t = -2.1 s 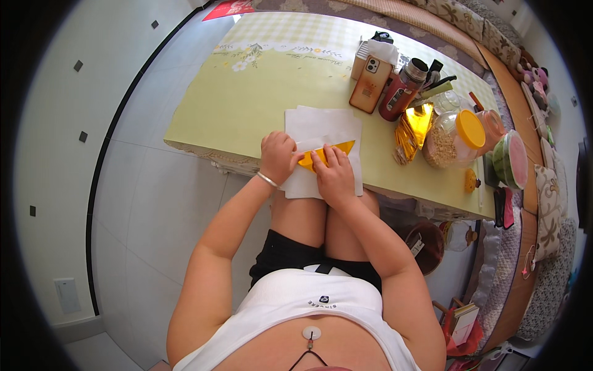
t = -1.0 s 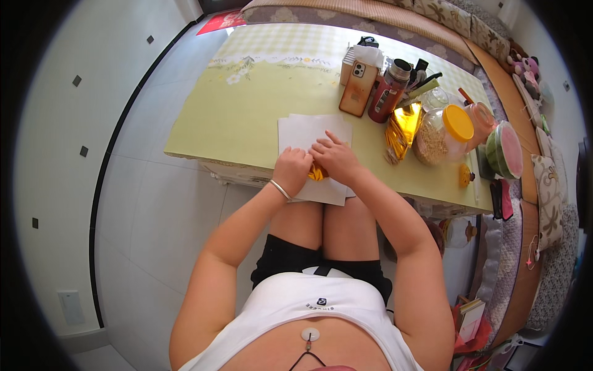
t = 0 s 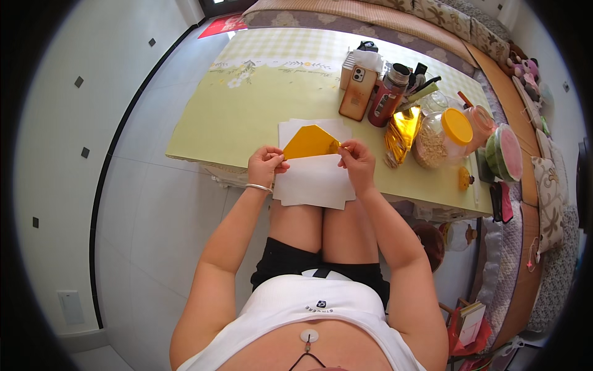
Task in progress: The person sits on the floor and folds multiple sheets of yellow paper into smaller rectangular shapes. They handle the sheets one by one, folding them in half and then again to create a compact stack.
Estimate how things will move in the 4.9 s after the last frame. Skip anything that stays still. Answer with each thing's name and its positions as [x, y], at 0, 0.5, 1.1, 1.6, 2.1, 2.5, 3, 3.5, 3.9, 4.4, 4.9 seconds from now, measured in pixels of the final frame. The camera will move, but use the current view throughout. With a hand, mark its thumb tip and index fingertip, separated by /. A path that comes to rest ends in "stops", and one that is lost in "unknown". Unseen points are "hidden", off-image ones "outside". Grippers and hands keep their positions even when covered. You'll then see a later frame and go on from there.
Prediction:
gold foil paper sheet: [310, 144] [319, 160] [353, 154] [356, 157] [366, 147] [400, 127] [407, 124] stops
stack of white-backed paper sheets: [314, 169] [314, 169] [314, 169] [314, 169] [314, 169] [314, 169] [314, 169] [322, 181] [315, 190] [312, 177] [312, 177]
left hand: [281, 153]/[280, 152] [288, 170]/[288, 166] [317, 158]/[315, 150] [319, 154]/[319, 152] [333, 159]/[331, 159] [386, 141]/[383, 144] [401, 136]/[398, 146] [302, 166]/[289, 141] [298, 199]/[296, 160] [287, 159]/[279, 149] [282, 161]/[277, 148]
right hand: [340, 149]/[341, 146] [349, 159]/[346, 159] [381, 166]/[380, 166] [381, 172]/[380, 171] [400, 168]/[394, 166] [391, 174]/[388, 169] [391, 174]/[388, 170] [348, 184]/[347, 162] [336, 173]/[328, 166] [337, 159]/[345, 165] [335, 158]/[346, 166]

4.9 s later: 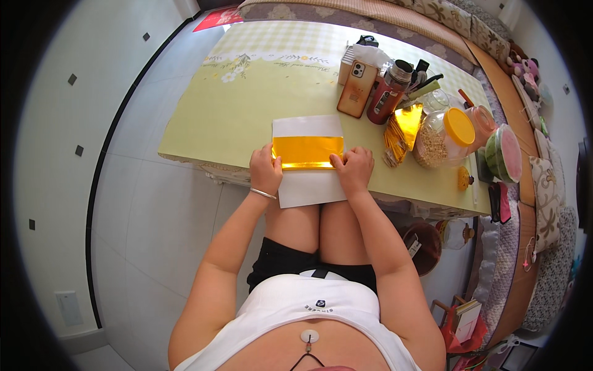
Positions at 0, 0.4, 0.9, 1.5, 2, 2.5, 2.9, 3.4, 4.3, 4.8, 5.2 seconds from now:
gold foil paper sheet: [308, 152] [309, 152] [305, 155] [306, 154] [310, 157] [312, 175] [313, 160] [313, 161] [313, 168] stops
left hand: [278, 158]/[272, 145] [276, 157]/[278, 141] [294, 198]/[294, 162] [276, 150]/[274, 143] [281, 149]/[281, 149] [288, 173]/[279, 171] [287, 160]/[283, 149] [280, 156]/[280, 157] [282, 164]/[275, 166] stops
right hand: [333, 156]/[344, 164] [333, 157]/[344, 161] [312, 192]/[319, 159] [332, 154]/[343, 139] [342, 146]/[343, 151] [341, 165]/[348, 170] [343, 154]/[345, 162] [343, 156]/[345, 164] [346, 161]/[345, 169] [345, 168]/[350, 173] [343, 166]/[350, 170]

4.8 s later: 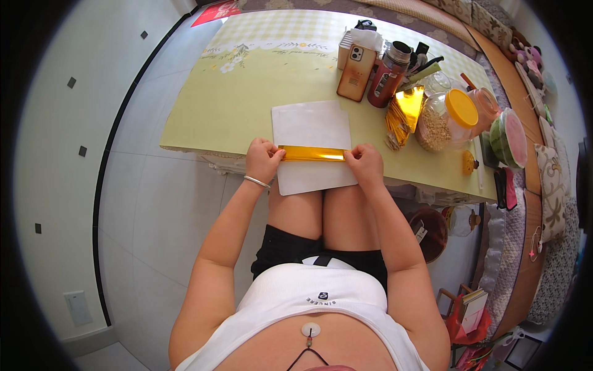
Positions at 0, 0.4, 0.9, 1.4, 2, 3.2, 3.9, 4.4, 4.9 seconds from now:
gold foil paper sheet: [313, 154] [315, 153] [314, 154] [316, 153] [313, 154] [316, 147] [315, 138] [315, 136] [315, 132]
left hand: [283, 151]/[276, 155] [283, 153]/[276, 154] [282, 154]/[277, 154] [293, 157]/[305, 149] [279, 169]/[282, 154] [309, 167]/[304, 158] [295, 139]/[290, 140] [295, 130]/[288, 123] [328, 164]/[319, 130]
right hand: [347, 153]/[353, 158] [346, 151]/[352, 154] [345, 151]/[352, 152] [342, 150]/[346, 140] [344, 162]/[342, 146] [325, 164]/[328, 160] [336, 134]/[342, 136] [333, 125]/[342, 126] [334, 123]/[343, 126]

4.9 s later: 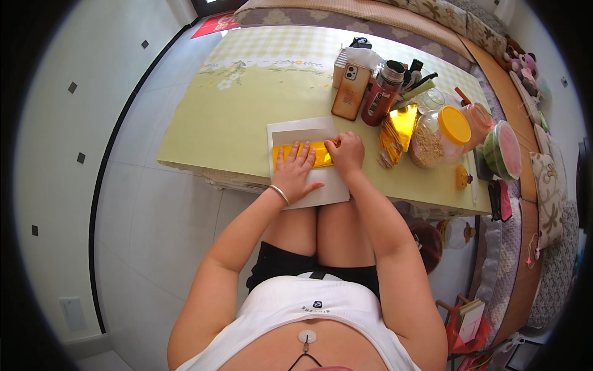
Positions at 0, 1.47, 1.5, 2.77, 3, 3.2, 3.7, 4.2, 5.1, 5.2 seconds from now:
gold foil paper sheet: [309, 151] [307, 147] [307, 147] [304, 144] [304, 145] [306, 145] [302, 146] [307, 165] [310, 161] [311, 161]
left hand: [322, 183]/[313, 150] [312, 166]/[307, 166] [314, 167]/[308, 166] [317, 160]/[312, 163] [313, 159]/[307, 163] [313, 157]/[307, 164] [304, 163]/[300, 161] [283, 184]/[294, 167] [296, 162]/[287, 163] [298, 161]/[288, 162]
right hand: [328, 142]/[337, 144] [342, 160]/[339, 157] [343, 160]/[339, 157] [333, 154]/[335, 144] [324, 173]/[321, 153] [318, 180]/[319, 153] [313, 190]/[310, 160] [328, 180]/[323, 175] [307, 175]/[314, 175] [308, 175]/[314, 174]

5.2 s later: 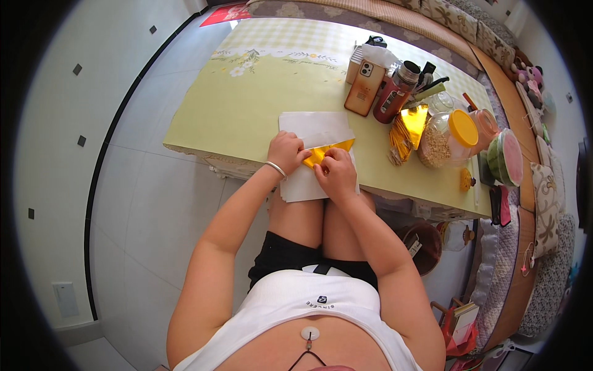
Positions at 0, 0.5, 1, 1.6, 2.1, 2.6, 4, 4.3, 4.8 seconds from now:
gold foil paper sheet: [322, 153] [322, 152] [321, 153] [322, 159] [325, 158] [321, 136] [379, 129] [411, 126] [412, 124]
left hand: [308, 152]/[299, 153] [307, 152]/[297, 152] [300, 173]/[305, 158] [308, 153]/[310, 145] [299, 168]/[303, 154] [290, 142]/[288, 138] [353, 147]/[350, 149] [398, 136]/[396, 138] [395, 132]/[386, 143]
right hand: [318, 166]/[325, 166] [318, 163]/[314, 151] [320, 165]/[316, 151] [332, 149]/[320, 132] [348, 166]/[346, 145] [349, 144]/[349, 140] [424, 160]/[414, 150] [415, 177]/[408, 172] [397, 178]/[396, 172]

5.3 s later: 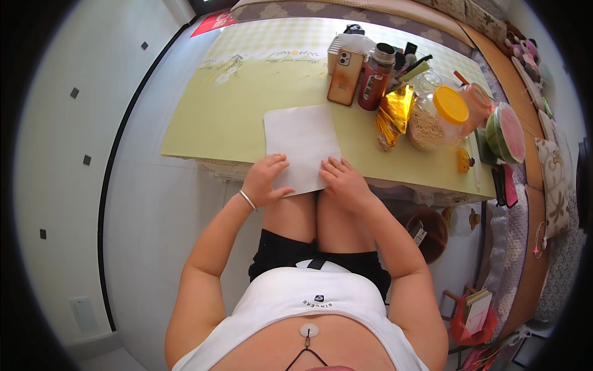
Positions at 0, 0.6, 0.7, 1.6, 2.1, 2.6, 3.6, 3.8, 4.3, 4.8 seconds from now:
gold foil paper sheet: [302, 148] [297, 148] [297, 148] [301, 145] [297, 138] [298, 142] [294, 139] [294, 141] [295, 142] [298, 145]
stack of white-backed paper sheets: [304, 161] [289, 169] stops
left hand: [293, 188]/[286, 165] [287, 197]/[283, 176] [287, 197]/[282, 177] [276, 151]/[274, 152] [272, 140]/[265, 153] [274, 151]/[266, 156] [298, 177]/[302, 148] [293, 191]/[287, 152] [266, 147]/[262, 137] [271, 146]/[267, 138]
right hand: [330, 187]/[322, 172] [327, 182]/[326, 177] [328, 180]/[326, 175] [337, 138]/[337, 143] [332, 128]/[336, 134] [329, 130]/[338, 133] [303, 152]/[307, 128] [310, 174]/[315, 140] [321, 131]/[330, 116] [328, 136]/[340, 122]

